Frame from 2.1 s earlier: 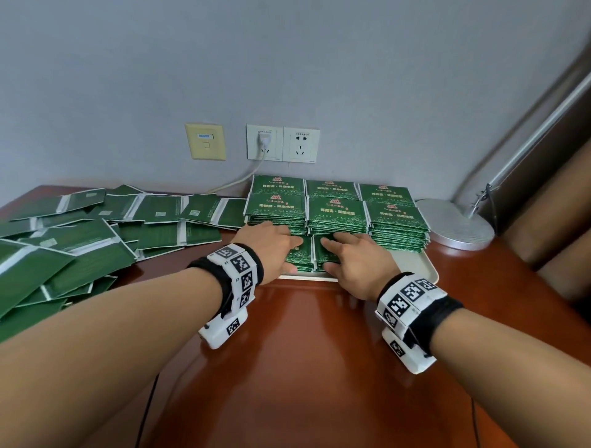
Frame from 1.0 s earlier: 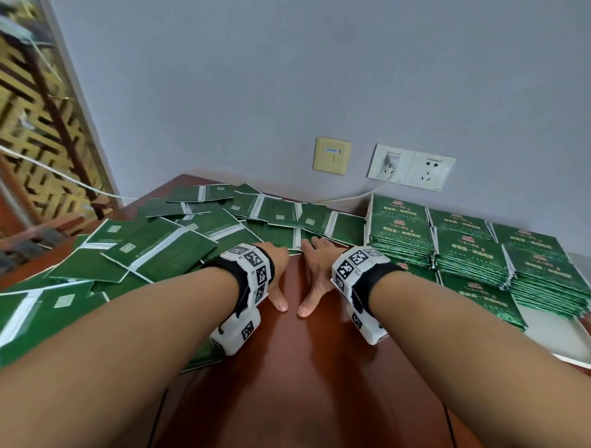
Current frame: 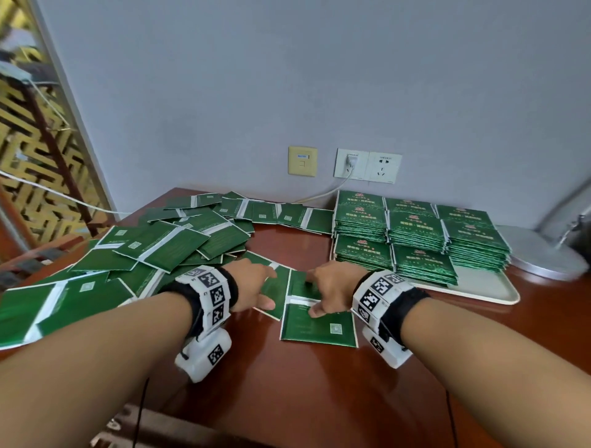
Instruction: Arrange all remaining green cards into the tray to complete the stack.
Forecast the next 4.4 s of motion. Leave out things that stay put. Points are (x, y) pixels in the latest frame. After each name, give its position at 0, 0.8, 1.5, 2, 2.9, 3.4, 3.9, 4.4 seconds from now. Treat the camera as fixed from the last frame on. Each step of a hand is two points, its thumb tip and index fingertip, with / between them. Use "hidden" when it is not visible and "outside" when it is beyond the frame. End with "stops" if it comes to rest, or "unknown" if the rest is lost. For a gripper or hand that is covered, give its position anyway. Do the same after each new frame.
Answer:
green card with white stripe: (263, 285) (328, 336) (320, 335) (336, 313) (348, 317) (348, 312) (372, 241) (372, 250)
green card with white stripe: (319, 309) (422, 356) (420, 355) (417, 330) (404, 326) (404, 321) (426, 247) (421, 256)
left hand: (274, 306)/(273, 277) (339, 332)/(346, 319) (342, 328)/(338, 283) (343, 302)/(350, 280) (349, 331)/(352, 307) (337, 308)/(361, 307) (373, 235)/(381, 233) (381, 266)/(380, 243)
right hand: (310, 316)/(322, 298) (405, 348)/(429, 331) (409, 348)/(408, 307) (412, 320)/(415, 302) (402, 339)/(403, 329) (404, 329)/(396, 315) (436, 252)/(423, 245) (413, 267)/(416, 258)

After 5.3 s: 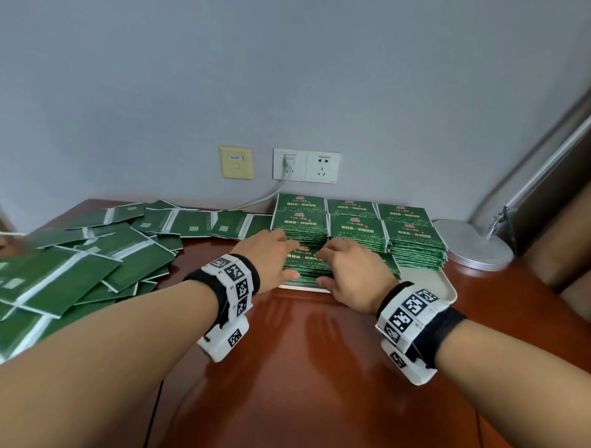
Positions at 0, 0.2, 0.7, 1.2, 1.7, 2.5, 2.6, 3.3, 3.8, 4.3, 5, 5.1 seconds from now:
green card with white stripe: (211, 223) (211, 223) (211, 223) (200, 233) (187, 290) (205, 357) (218, 360) (297, 354) (294, 350) (296, 351) (304, 357) (305, 357)
green card with white stripe: (242, 225) (242, 225) (242, 225) (231, 237) (217, 270) (283, 360) (304, 367) (390, 378) (384, 374) (385, 373) (376, 360) (376, 364)
left hand: (299, 272)/(298, 242) (245, 282)/(248, 250) (195, 251)/(196, 235) (204, 259)/(197, 249) (192, 295)/(185, 275) (189, 377)/(203, 327) (205, 380)/(220, 329) (302, 347)/(316, 320) (295, 344)/(298, 299) (297, 337)/(291, 318) (297, 383)/(317, 337) (296, 385)/(311, 342)
right hand: (316, 279)/(317, 256) (265, 297)/(267, 269) (216, 252)/(229, 233) (219, 257)/(229, 246) (196, 298)/(219, 281) (263, 392)/(257, 334) (282, 400)/(274, 341) (370, 369)/(367, 352) (370, 364)/(371, 326) (369, 365)/(372, 344) (384, 382)/(383, 366) (387, 386)/(382, 370)

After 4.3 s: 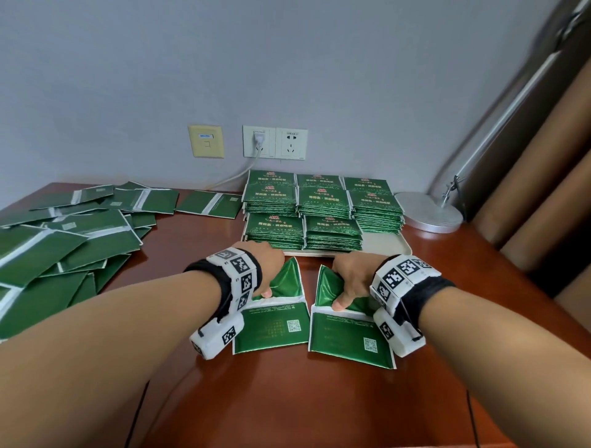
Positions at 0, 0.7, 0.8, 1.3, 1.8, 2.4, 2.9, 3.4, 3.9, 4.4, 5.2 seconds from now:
green card with white stripe: (270, 307) (276, 311) (278, 311) (281, 305) (273, 298) (281, 221) (279, 221) (282, 223) (273, 221) stops
green card with white stripe: (349, 317) (338, 301) (338, 303) (333, 306) (333, 293) (328, 222) (325, 222) (325, 225) (330, 225) stops
green card with white stripe: (25, 251) (25, 251) (25, 251) (25, 251) (25, 251) (25, 251) (25, 251) (25, 251) (25, 251) (25, 251) (40, 265)
left hand: (270, 292)/(263, 273) (269, 326)/(288, 289) (269, 328)/(283, 294) (266, 306)/(288, 288) (260, 288)/(276, 291) (266, 212)/(291, 207) (286, 232)/(295, 215) (287, 232)/(298, 217) (274, 239)/(277, 218) (102, 293)/(83, 285) (59, 323)/(55, 246)
right hand: (334, 311)/(338, 295) (345, 318)/(345, 306) (347, 322)/(343, 308) (334, 317)/(329, 302) (336, 298)/(329, 282) (327, 232)/(324, 219) (315, 230)/(314, 227) (313, 232)/(311, 226) (288, 233)/(287, 214) (149, 283)/(160, 263) (102, 297)/(134, 269)

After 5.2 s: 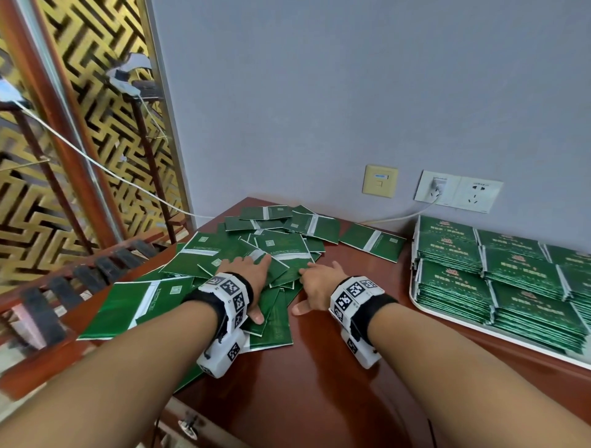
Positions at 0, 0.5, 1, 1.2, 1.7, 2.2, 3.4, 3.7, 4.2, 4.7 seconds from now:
green card with white stripe: (238, 262) (273, 287) (385, 334) (429, 353) (425, 378) (417, 377) (421, 377) (424, 367) (440, 366) (448, 367)
green card with white stripe: (285, 257) (321, 295) (471, 371) (544, 410) (553, 423) (555, 425) (548, 422) (556, 422) (559, 418) (547, 415)
left hand: (261, 323)/(264, 257) (263, 312)/(280, 299) (403, 375)/(408, 363) (458, 417)/(451, 382) (468, 373)/(482, 357) (451, 359)/(471, 362) (454, 361)/(445, 328) (452, 341)/(467, 325) (471, 397)/(472, 362) (458, 392)/(479, 369)
right hand: (290, 312)/(309, 291) (351, 324)/(348, 306) (497, 427)/(484, 395) outside/(540, 418) (548, 412)/(562, 405) (546, 402)/(556, 398) (541, 403)/(534, 355) (546, 403)/(544, 379) (563, 447)/(563, 405) outside/(535, 415)

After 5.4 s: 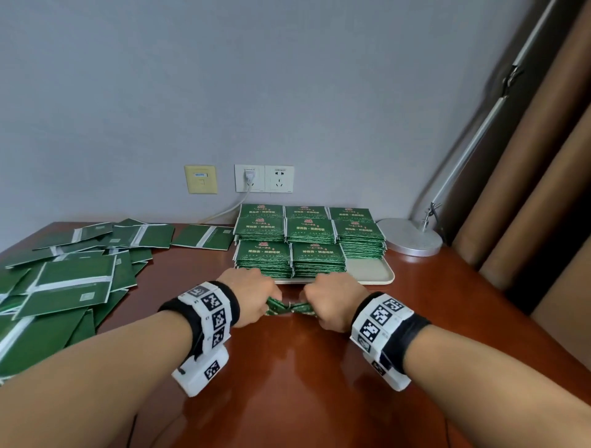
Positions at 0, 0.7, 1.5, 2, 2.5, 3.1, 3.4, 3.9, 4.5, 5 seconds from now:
green card with white stripe: (270, 305) (270, 249) (262, 249) stops
green card with white stripe: (312, 308) (313, 248) stops
green card with white stripe: hidden hidden hidden hidden (46, 342) (35, 347) (88, 347) (199, 336) (249, 337) (247, 337)
green card with white stripe: hidden hidden hidden hidden (105, 284) (120, 298) (175, 317) (289, 331) (338, 336) (333, 333)
left hand: (269, 300)/(279, 304) (257, 249)/(275, 241) (262, 265)/(265, 240) (130, 308)/(122, 288) (60, 347)/(71, 293) (77, 341)/(46, 326) (117, 351)/(119, 330) (223, 362)/(226, 345) (251, 320)/(259, 309) (250, 322)/(254, 295)
right hand: (318, 311)/(311, 305) (312, 253)/(301, 244) (291, 259)/(292, 245) (171, 308)/(178, 286) (114, 322)/(123, 288) (106, 311)/(130, 290) (153, 333)/(178, 312) (277, 352)/(286, 319) (332, 330)/(334, 314) (327, 327)/(325, 298)

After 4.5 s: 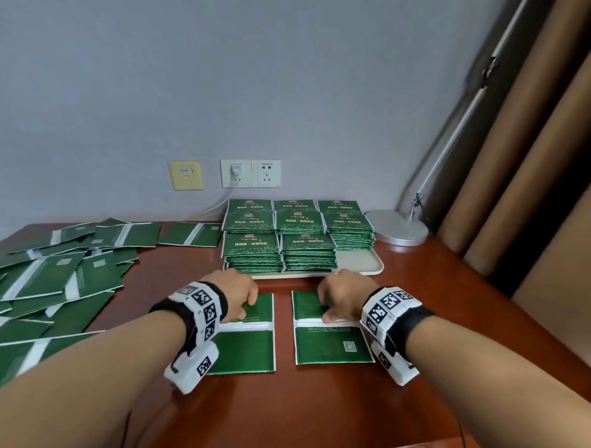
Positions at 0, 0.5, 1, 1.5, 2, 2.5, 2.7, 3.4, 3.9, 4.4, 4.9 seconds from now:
green card with white stripe: (242, 333) (240, 332) (238, 333) (242, 332) (252, 322) (259, 334) (262, 330) (261, 323) (255, 251) (256, 241) (256, 240)
green card with white stripe: (331, 327) (325, 325) (325, 324) (324, 323) (320, 317) (312, 322) (310, 321) (304, 321) (302, 246) (297, 237) (298, 236)
left hand: (244, 316)/(252, 305) (242, 318)/(245, 291) (245, 319)/(246, 286) (245, 316)/(244, 289) (248, 299)/(249, 295) (259, 352)/(270, 319) (242, 343)/(267, 317) (252, 323)/(277, 315) (249, 250)/(266, 244) (245, 244)/(261, 235) (263, 249)/(269, 233)
right hand: (325, 321)/(326, 306) (319, 319)/(316, 290) (319, 318)/(317, 285) (319, 319)/(317, 292) (321, 311)/(321, 293) (326, 332)/(316, 320) (322, 332)/(312, 321) (306, 329)/(299, 323) (307, 253)/(288, 249) (302, 247)/(294, 239) (292, 247)/(292, 237)

